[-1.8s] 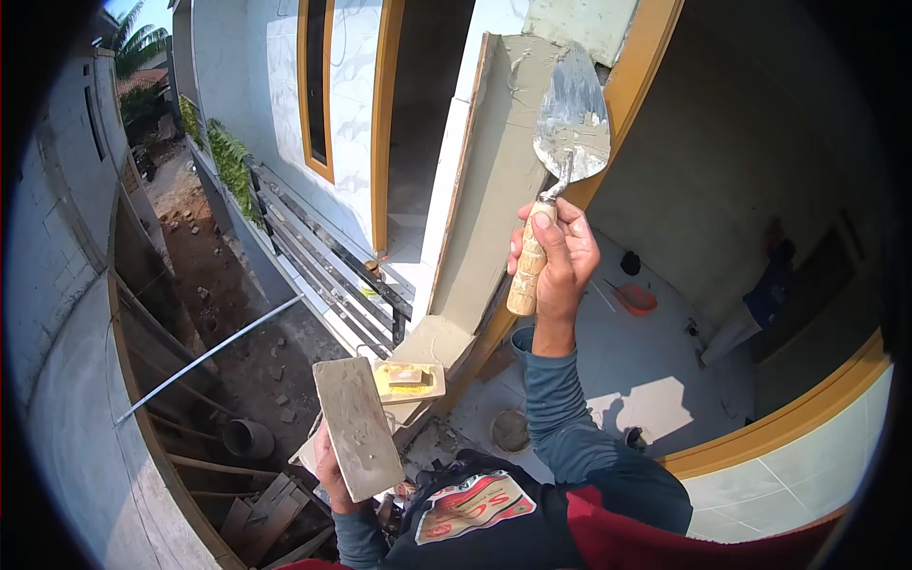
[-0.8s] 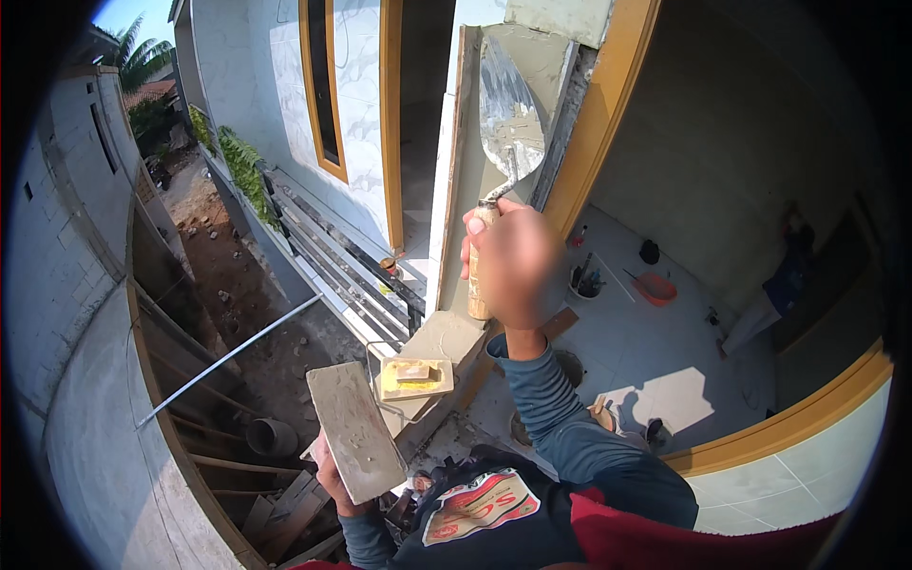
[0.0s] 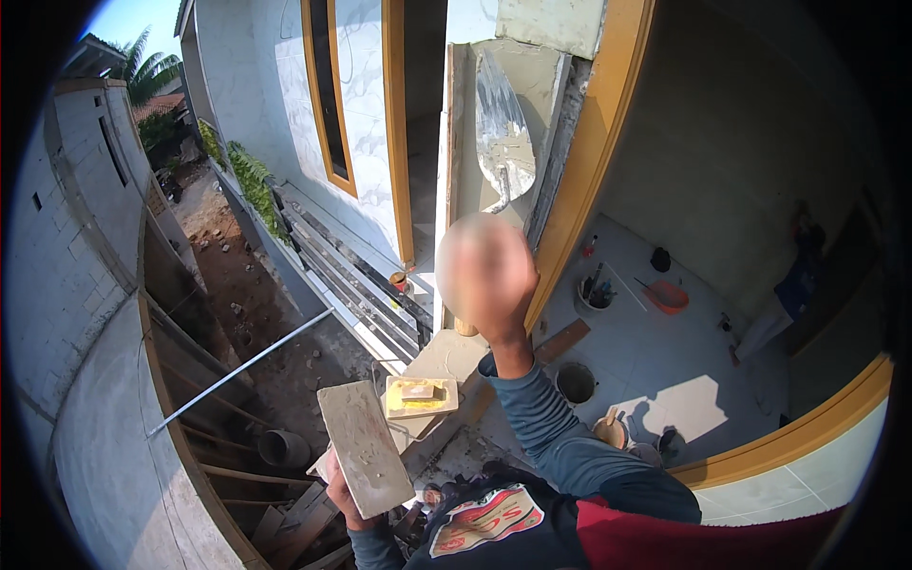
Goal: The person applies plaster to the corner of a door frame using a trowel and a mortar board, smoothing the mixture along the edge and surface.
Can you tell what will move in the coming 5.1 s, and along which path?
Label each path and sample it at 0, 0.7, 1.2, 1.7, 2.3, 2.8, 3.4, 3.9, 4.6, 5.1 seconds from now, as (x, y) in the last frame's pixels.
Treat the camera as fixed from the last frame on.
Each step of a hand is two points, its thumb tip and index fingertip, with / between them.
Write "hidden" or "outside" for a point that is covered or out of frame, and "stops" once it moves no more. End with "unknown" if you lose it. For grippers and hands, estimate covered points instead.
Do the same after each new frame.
pointed metal trowel with wooden handle: (507, 168) (518, 336) (461, 344) (397, 344) (415, 365) (415, 360) (315, 406) (470, 368) (480, 365) (482, 361)
gray rectangular plastering float (mortar board): (365, 447) (363, 467) (363, 457) (313, 539) (330, 533) (305, 510) (305, 540) (310, 516) (328, 497) (336, 497)
small yellow sponge float: (422, 395) (422, 395) (422, 395) (412, 396) (428, 415) (413, 418) (332, 443) (351, 444) stops
left hand: (342, 463)/(351, 433) (334, 490)/(337, 456) (342, 475)/(334, 447) outside/(294, 542) (323, 562)/(314, 535) (299, 534)/(291, 509) (303, 563)/(295, 540) (303, 542)/(298, 513) (314, 523)/(314, 497) (321, 525)/(319, 497)
right hand: (462, 243)/(474, 224) (518, 395)/(524, 374) (486, 406)/(487, 375) (431, 391)/(427, 367) (450, 413)/(446, 388) (440, 421)/(442, 394) (345, 455)/(345, 430) (490, 381)/(494, 387) (500, 361)/(509, 378) (500, 360)/(510, 376)

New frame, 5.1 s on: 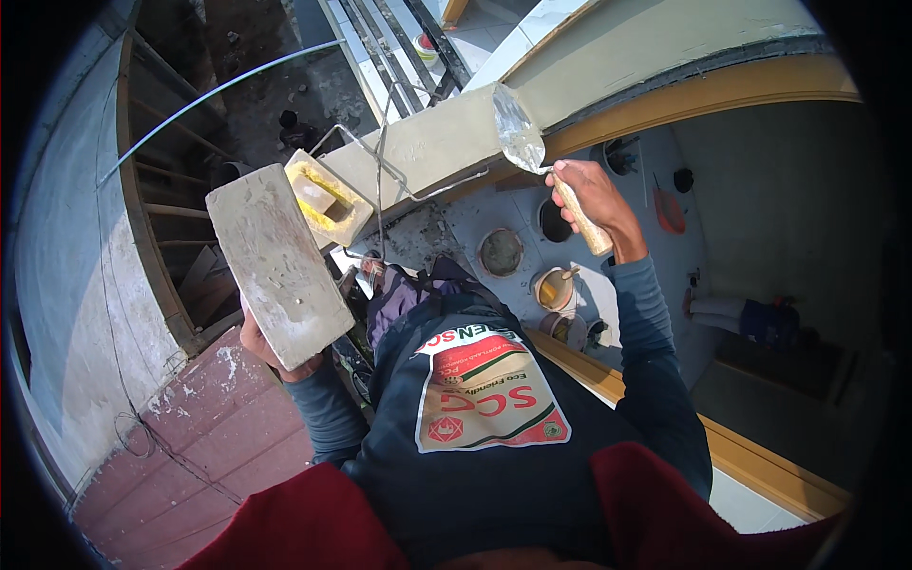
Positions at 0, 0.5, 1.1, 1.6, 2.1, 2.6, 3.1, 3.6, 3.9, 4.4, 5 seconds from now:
pointed metal trowel with wooden handle: (527, 154) (532, 152) (469, 208) (485, 234) (527, 179) (526, 170) (518, 154) (488, 187) (482, 157) (494, 175) (490, 139)
left hand: (252, 303)/(259, 261) (242, 310)/(250, 270) (242, 303)/(249, 266) (243, 312)/(248, 276) (241, 311)/(253, 264) (246, 302)/(255, 259) (243, 315)/(252, 269) (256, 313)/(257, 276) (248, 316)/(253, 276) (246, 326)/(250, 284) (258, 304)/(260, 264)
right hand: (551, 164)/(548, 188) (564, 163)/(558, 187) (515, 212)/(518, 238) (528, 236)/(536, 256) (553, 200)/(556, 220) (554, 187)/(552, 212) (548, 172)/(548, 198) (528, 199)/(537, 225) (515, 182)/(521, 185) (526, 192)/(532, 218) (518, 158)/(530, 181)

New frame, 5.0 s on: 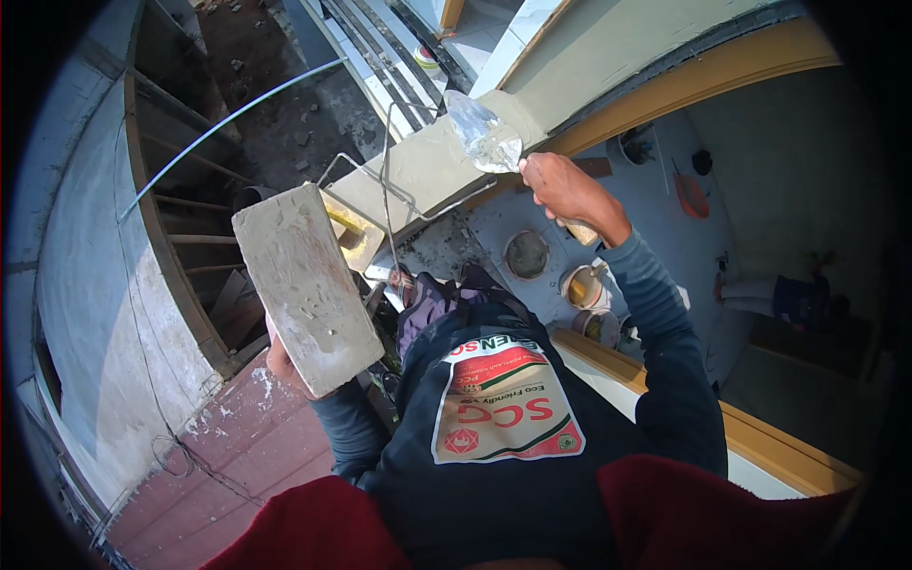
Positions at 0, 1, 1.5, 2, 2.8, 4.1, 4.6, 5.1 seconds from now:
pointed metal trowel with wooden handle: (497, 151) (517, 183) (535, 158) (548, 169) (544, 176) (544, 225) (544, 184) (552, 135)
gray rectangular plastering float (mortar board): (306, 288) (312, 279) (312, 281) (306, 288) (414, 217) (404, 164) (450, 176) (428, 210)
left hand: (286, 328)/(286, 291) (289, 318)/(291, 282) (288, 317)/(293, 283) (286, 324)/(290, 290) (372, 229)/(395, 197) (370, 174)/(395, 148) (416, 180)/(440, 162) (384, 226)/(410, 194)
right hand: (527, 168)/(541, 189) (553, 192)/(558, 221) (558, 166)/(563, 193) (579, 178)/(582, 205) (558, 249)/(558, 247) (581, 278)/(575, 277) (561, 249)/(570, 230) (551, 195)/(563, 181)

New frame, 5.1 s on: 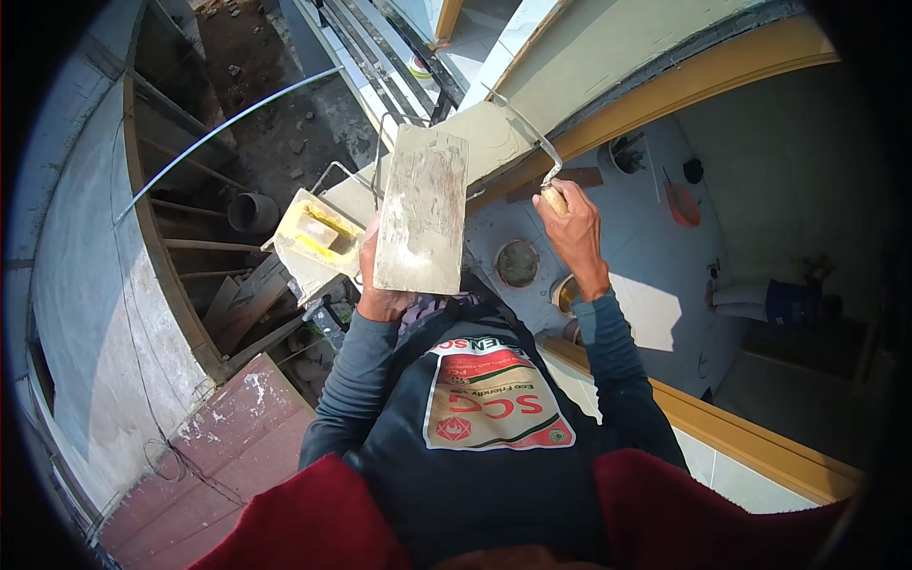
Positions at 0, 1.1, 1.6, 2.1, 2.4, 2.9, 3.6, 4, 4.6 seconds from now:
pointed metal trowel with wooden handle: (542, 140) (543, 113) (548, 149) (555, 147) (563, 149) (553, 152) (549, 157) (581, 152) (528, 161)
gray rectangular plastering float (mortar board): (422, 211) (423, 217) (417, 219) (420, 217) (421, 217) (424, 218) (420, 218) (416, 222) (409, 225)
left hand: (379, 225)/(404, 195) (383, 229)/(409, 203) (380, 232)/(403, 207) (383, 230)/(406, 205) (383, 226)/(409, 202) (390, 225)/(414, 200) (384, 227)/(405, 199) (384, 235)/(402, 209) (370, 237)/(391, 211)
right hand: (541, 198)/(552, 184) (540, 164)/(554, 155) (549, 204)/(560, 189) (554, 198)/(564, 187) (563, 201)/(573, 188) (556, 201)/(554, 196) (547, 202)/(549, 198) (576, 213)/(582, 201) (539, 204)/(525, 205)

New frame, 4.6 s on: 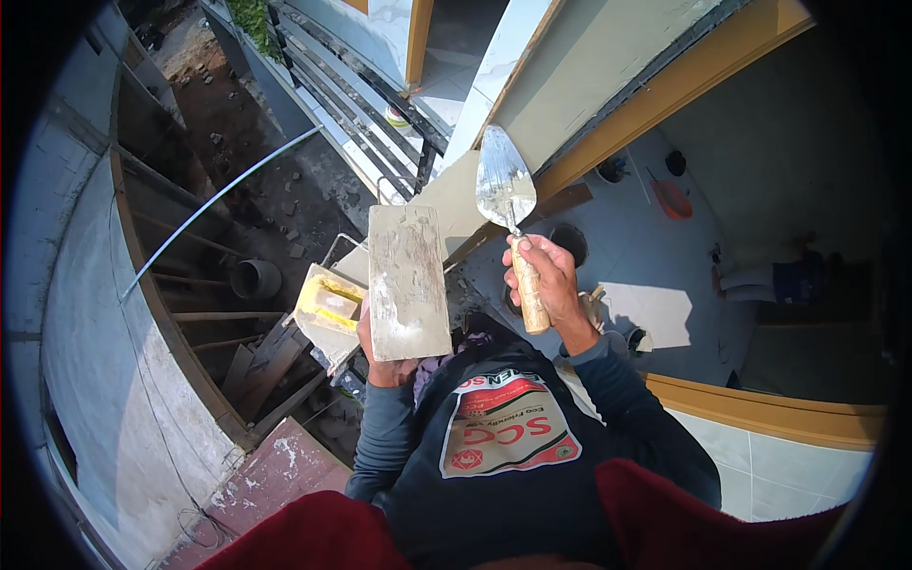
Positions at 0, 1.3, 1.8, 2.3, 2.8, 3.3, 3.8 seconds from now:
pointed metal trowel with wooden handle: (507, 204) (505, 187) (501, 191) (535, 199) (562, 191) (566, 181) (582, 184)
gray rectangular plastering float (mortar board): (409, 282) (347, 316) stops
left hand: (375, 298)/(390, 271) (351, 345)/(332, 315) (320, 357)/(324, 317) (301, 369)/(314, 323) (319, 355)/(320, 317) (316, 346)/(319, 309) (324, 349)/(324, 310)
right hand: (524, 242)/(512, 244) (466, 198)/(471, 206) (467, 191)/(470, 204) (524, 212)/(526, 223) (562, 230)/(574, 226) (569, 229)/(582, 220) (584, 241)/(594, 225)

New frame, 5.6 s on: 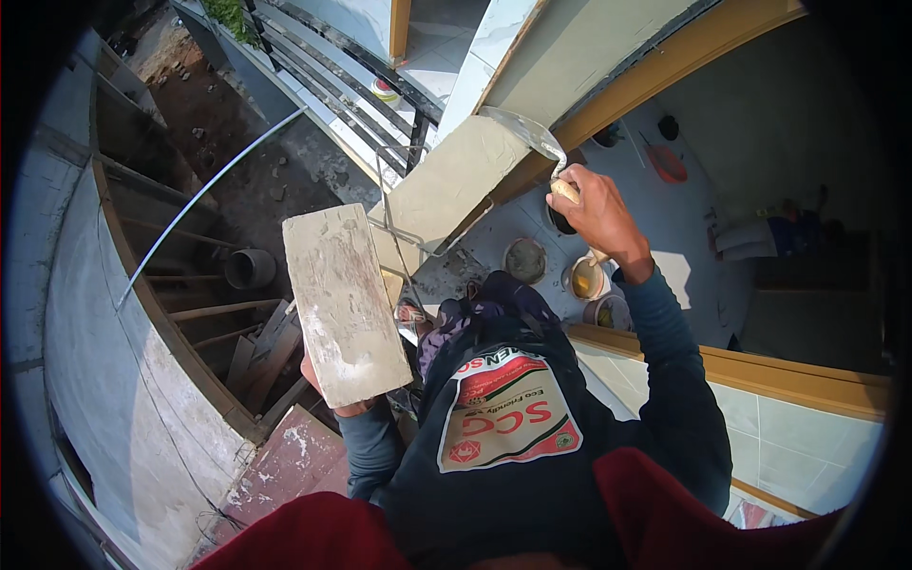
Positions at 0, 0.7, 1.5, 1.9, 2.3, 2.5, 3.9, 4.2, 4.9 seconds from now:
pointed metal trowel with wooden handle: (546, 144) (640, 135) (644, 148) (647, 146) (651, 149) (661, 148) (481, 192) (467, 210) (484, 190)
gray rectangular plastering float (mortar board): (346, 305) (510, 160) (487, 148) (492, 145) (502, 130) (521, 109) (402, 267) stops
left hand: (318, 337)/(322, 297) (507, 161)/(481, 141) (483, 150)/(459, 134) (487, 148)/(461, 132) (499, 135)/(469, 117) (518, 111)/(484, 89) (386, 274)/(377, 241) (384, 271)/(382, 239) (379, 277)/(378, 244)
right hand: (553, 198)/(563, 180) (626, 220)/(637, 191) (629, 239)/(644, 209) (634, 234)/(646, 207) (638, 237)/(651, 209) (642, 238)/(656, 212) (515, 211)/(503, 221) (515, 215)/(501, 231) (522, 202)/(507, 216)

